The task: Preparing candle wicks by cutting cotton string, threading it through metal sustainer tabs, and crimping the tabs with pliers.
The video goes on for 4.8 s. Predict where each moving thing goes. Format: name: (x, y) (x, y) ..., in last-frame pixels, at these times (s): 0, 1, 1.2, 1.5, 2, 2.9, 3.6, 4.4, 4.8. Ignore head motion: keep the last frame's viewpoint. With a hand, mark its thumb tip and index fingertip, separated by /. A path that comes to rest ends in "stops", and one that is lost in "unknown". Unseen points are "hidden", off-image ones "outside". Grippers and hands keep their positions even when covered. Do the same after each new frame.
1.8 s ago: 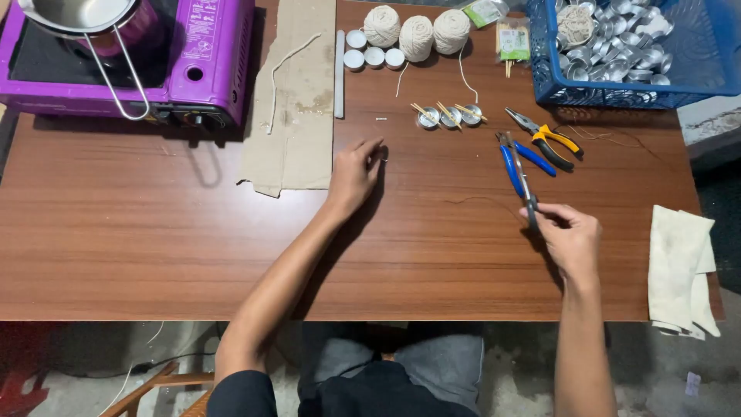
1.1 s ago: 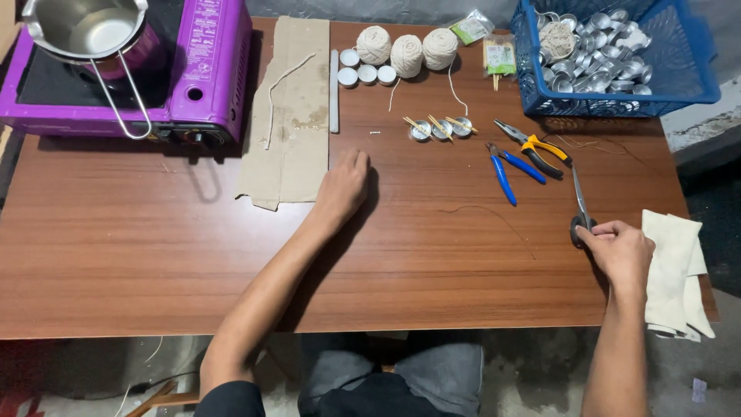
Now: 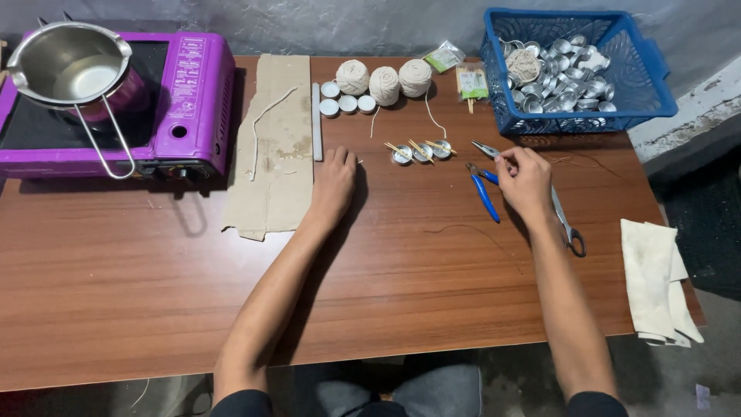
short wick with metal tab: (360, 160) (360, 160) (360, 160) (360, 160) (360, 160) (360, 160) (356, 164) (388, 212) (399, 224)
pair of wooden toothpicks: hidden hidden hidden hidden hidden hidden (448, 153) (386, 219) (395, 228)
left hand: (347, 166)/(350, 165) (353, 173)/(347, 171) (353, 173)/(347, 172) (353, 174)/(348, 173) (352, 173)/(347, 172) (352, 174)/(346, 172) (353, 169)/(351, 168) (389, 215)/(390, 213) (399, 225)/(400, 223)
right hand: (499, 159)/(502, 159) (475, 109)/(480, 112) (475, 107)/(475, 112) (476, 110)/(477, 113) (473, 107)/(473, 109) (479, 107)/(479, 112) (453, 160)/(449, 158) (391, 244)/(397, 200) (388, 252)/(388, 206)

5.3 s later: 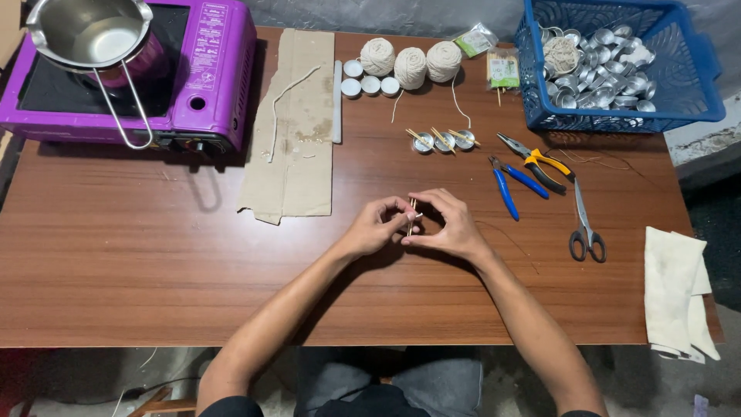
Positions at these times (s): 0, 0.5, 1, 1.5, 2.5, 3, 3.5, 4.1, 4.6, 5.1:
short wick with metal tab: (418, 215) (415, 215) (427, 201) (422, 198) (414, 210) hidden hidden hidden hidden hidden
left hand: (416, 218)/(418, 216) (413, 214)/(415, 212) (413, 222)/(400, 204) (409, 216)/(397, 203) (409, 220)/(402, 205) (410, 230)/(408, 216) (406, 224)/(411, 217) stops
right hand: (404, 243)/(409, 196) (414, 221)/(415, 209) (433, 201)/(432, 198) (425, 202)/(423, 199) (417, 218)/(419, 216) (420, 222)/(427, 226) (424, 217)/(429, 217) (419, 217)/(423, 217) (413, 220)/(418, 220) (419, 221)/(418, 204)

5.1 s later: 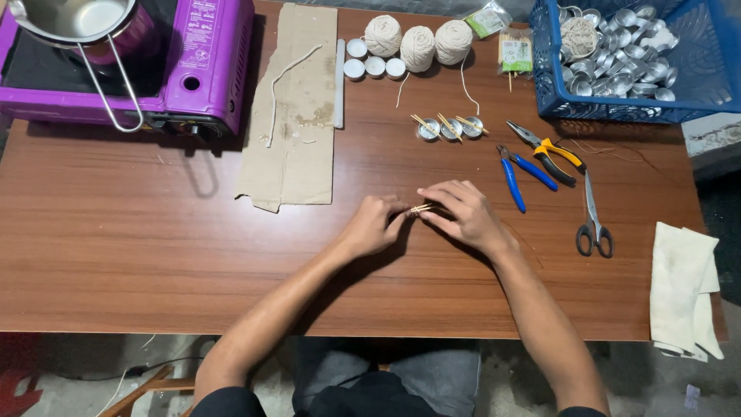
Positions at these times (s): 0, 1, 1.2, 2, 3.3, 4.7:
left hand: (406, 216)/(415, 211) (406, 216)/(413, 215) (408, 212)/(416, 208) (403, 206)/(411, 193) (402, 205)/(410, 197) (409, 216)/(415, 218)
right hand: (422, 212)/(421, 195) (419, 218)/(416, 215) (422, 210)/(419, 209) (430, 203)/(426, 198) (426, 205)/(421, 200) (423, 211)/(419, 203)

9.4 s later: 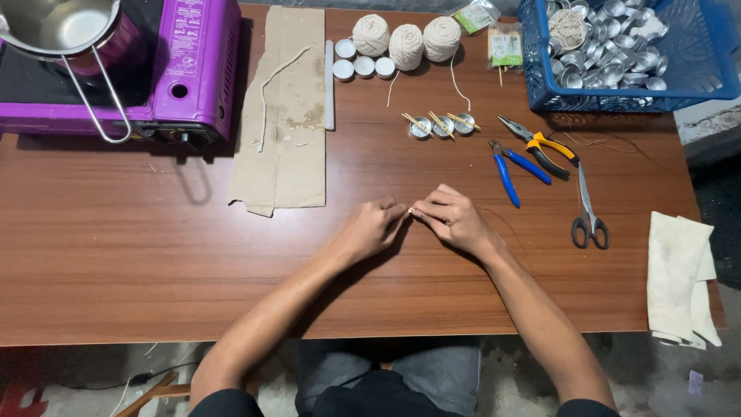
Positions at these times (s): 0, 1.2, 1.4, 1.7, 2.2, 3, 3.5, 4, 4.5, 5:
short wick with metal tab: (410, 210) (409, 200) (416, 203) (421, 209) (422, 211) (421, 213) (423, 215) (422, 217) stops
pair of wooden toothpicks: (411, 210) (415, 199) (423, 200) (429, 207) (429, 210) (424, 213) (429, 215) (425, 217) (422, 222) (425, 225)
left hand: (405, 218)/(408, 218) (404, 209)/(411, 207) (409, 211)/(419, 209) (414, 217)/(421, 217) (415, 220)/(423, 220) (419, 220)/(424, 225) (416, 221)/(420, 223) (417, 222)/(424, 223) (414, 225)/(426, 221) (418, 228)/(428, 226)
right hand: (413, 213)/(409, 210) (452, 207)/(450, 203) (443, 203)/(438, 201) (442, 205)/(434, 194) (432, 210)/(424, 200) (429, 213)/(427, 207) (428, 222)/(427, 209) (429, 218)/(423, 213) (430, 226)/(424, 220) (436, 225)/(428, 223)

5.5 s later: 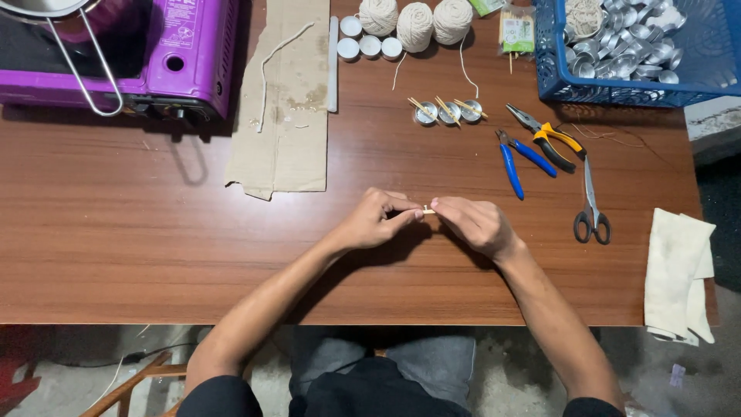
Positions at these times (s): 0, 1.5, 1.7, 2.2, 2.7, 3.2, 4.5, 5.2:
short wick with metal tab: (425, 208) (424, 197) (426, 197) (427, 196) (426, 194) (423, 190) (429, 209) (422, 203)
pair of wooden toothpicks: (427, 212) (432, 194) (433, 193) (434, 192) (434, 190) (430, 187) (432, 207) (428, 202)
thin copper wire: hidden (412, 260) (412, 260) (410, 252) (411, 252) (426, 259) (462, 257) hidden
left hand: (417, 213)/(430, 213) (414, 205)/(417, 200) (413, 207)/(419, 198) (415, 208)/(419, 198) (415, 205)/(418, 194) (412, 199)/(414, 190) (418, 212)/(420, 208) (405, 203)/(409, 200)
right hand: (442, 216)/(431, 208) (435, 197)/(434, 200) (436, 197)/(436, 201) (433, 197)/(437, 203) (432, 194)/(438, 202) (432, 197)/(433, 200) (439, 203)/(436, 203) (503, 179)/(521, 165)

